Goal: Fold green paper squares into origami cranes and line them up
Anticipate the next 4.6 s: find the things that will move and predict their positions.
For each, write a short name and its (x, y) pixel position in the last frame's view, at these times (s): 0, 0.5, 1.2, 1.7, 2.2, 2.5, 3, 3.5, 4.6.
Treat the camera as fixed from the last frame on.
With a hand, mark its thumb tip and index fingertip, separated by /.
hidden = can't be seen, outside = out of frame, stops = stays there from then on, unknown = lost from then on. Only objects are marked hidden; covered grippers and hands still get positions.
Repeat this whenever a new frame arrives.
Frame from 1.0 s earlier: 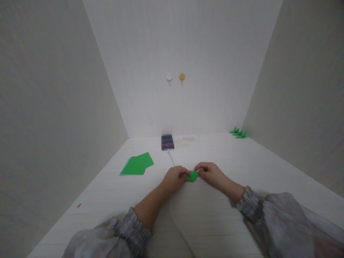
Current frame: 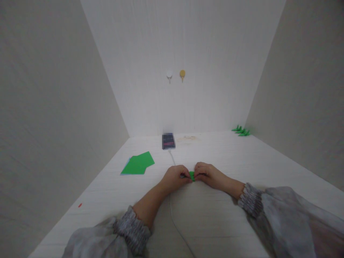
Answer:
left hand: (191, 180)/(191, 179) (192, 179)/(192, 180) (189, 177)/(190, 179) (189, 180)/(189, 180) (190, 178)/(189, 180) (190, 179)/(188, 180) (188, 178)/(188, 180) (189, 178)/(187, 173) (193, 180)/(190, 175)

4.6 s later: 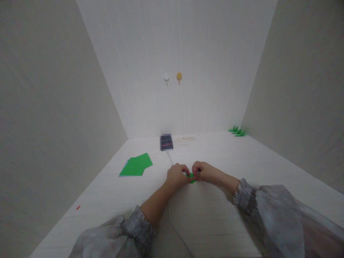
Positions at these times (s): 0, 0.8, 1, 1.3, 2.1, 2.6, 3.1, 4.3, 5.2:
left hand: (192, 180)/(189, 175) (185, 182)/(182, 171) (185, 181)/(183, 171) (186, 180)/(185, 173) (189, 181)/(198, 182) (190, 180)/(193, 181) (192, 182)/(195, 180) (192, 181)/(196, 172) (194, 185)/(196, 172)
right hand: (196, 179)/(196, 177) (193, 179)/(195, 177) (194, 180)/(193, 175) (195, 178)/(190, 173) (198, 178)/(197, 182) (196, 186)/(195, 186) (196, 186)/(196, 188) (197, 180)/(196, 183) (196, 182)/(197, 183)

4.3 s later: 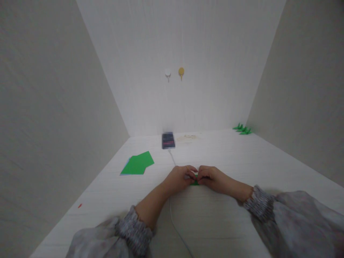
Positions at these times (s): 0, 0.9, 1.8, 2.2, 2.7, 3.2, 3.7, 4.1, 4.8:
left hand: (193, 182)/(199, 173) (196, 187)/(198, 173) (196, 183)/(198, 173) (194, 180)/(198, 171) (195, 181)/(197, 171) (196, 183)/(195, 172) (199, 182)/(195, 172) (200, 182)/(196, 173) (190, 186)/(192, 175)
right hand: (199, 182)/(198, 185) (198, 183)/(199, 185) (200, 178)/(200, 180) stops

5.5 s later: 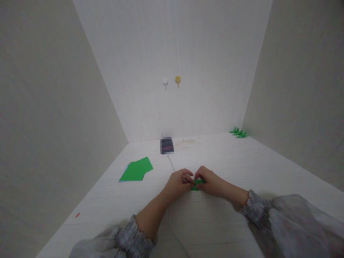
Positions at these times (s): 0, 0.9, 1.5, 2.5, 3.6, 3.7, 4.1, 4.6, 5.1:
right hand: (197, 186)/(196, 180) (198, 182)/(196, 183) (197, 189)/(196, 191) (198, 188)/(194, 191) (197, 184)/(197, 188) (197, 183)/(197, 187) (197, 183)/(198, 186) stops

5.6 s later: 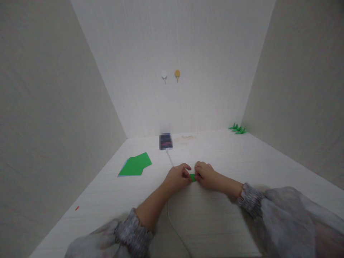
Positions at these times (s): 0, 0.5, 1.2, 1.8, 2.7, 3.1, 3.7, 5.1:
partly folded green paper: (192, 178) (192, 177) (192, 177) (192, 177) (191, 178) (191, 177) (190, 179) (195, 184)
left hand: (191, 180)/(192, 172) (191, 181)/(192, 172) (195, 179)/(189, 168) (193, 180)/(189, 169) (194, 181)/(191, 170) (197, 182)/(193, 171) (188, 185)/(193, 167) (193, 181)/(195, 179)
right hand: (197, 176)/(197, 178) (197, 176)/(197, 178) (196, 177)/(198, 179) (196, 179)/(196, 178) (195, 179)/(195, 178) (195, 179)/(195, 178) (197, 180)/(195, 180) (200, 183)/(196, 184)

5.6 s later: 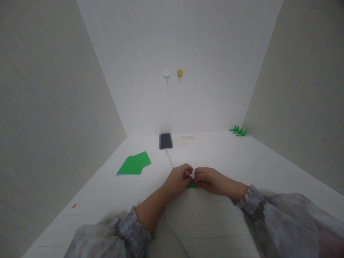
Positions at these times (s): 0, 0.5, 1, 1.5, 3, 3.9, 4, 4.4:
right hand: (196, 185)/(195, 188) (195, 181)/(196, 186) (194, 180)/(196, 184) (196, 183)/(196, 185) (198, 180)/(197, 183) (197, 181)/(197, 181) stops

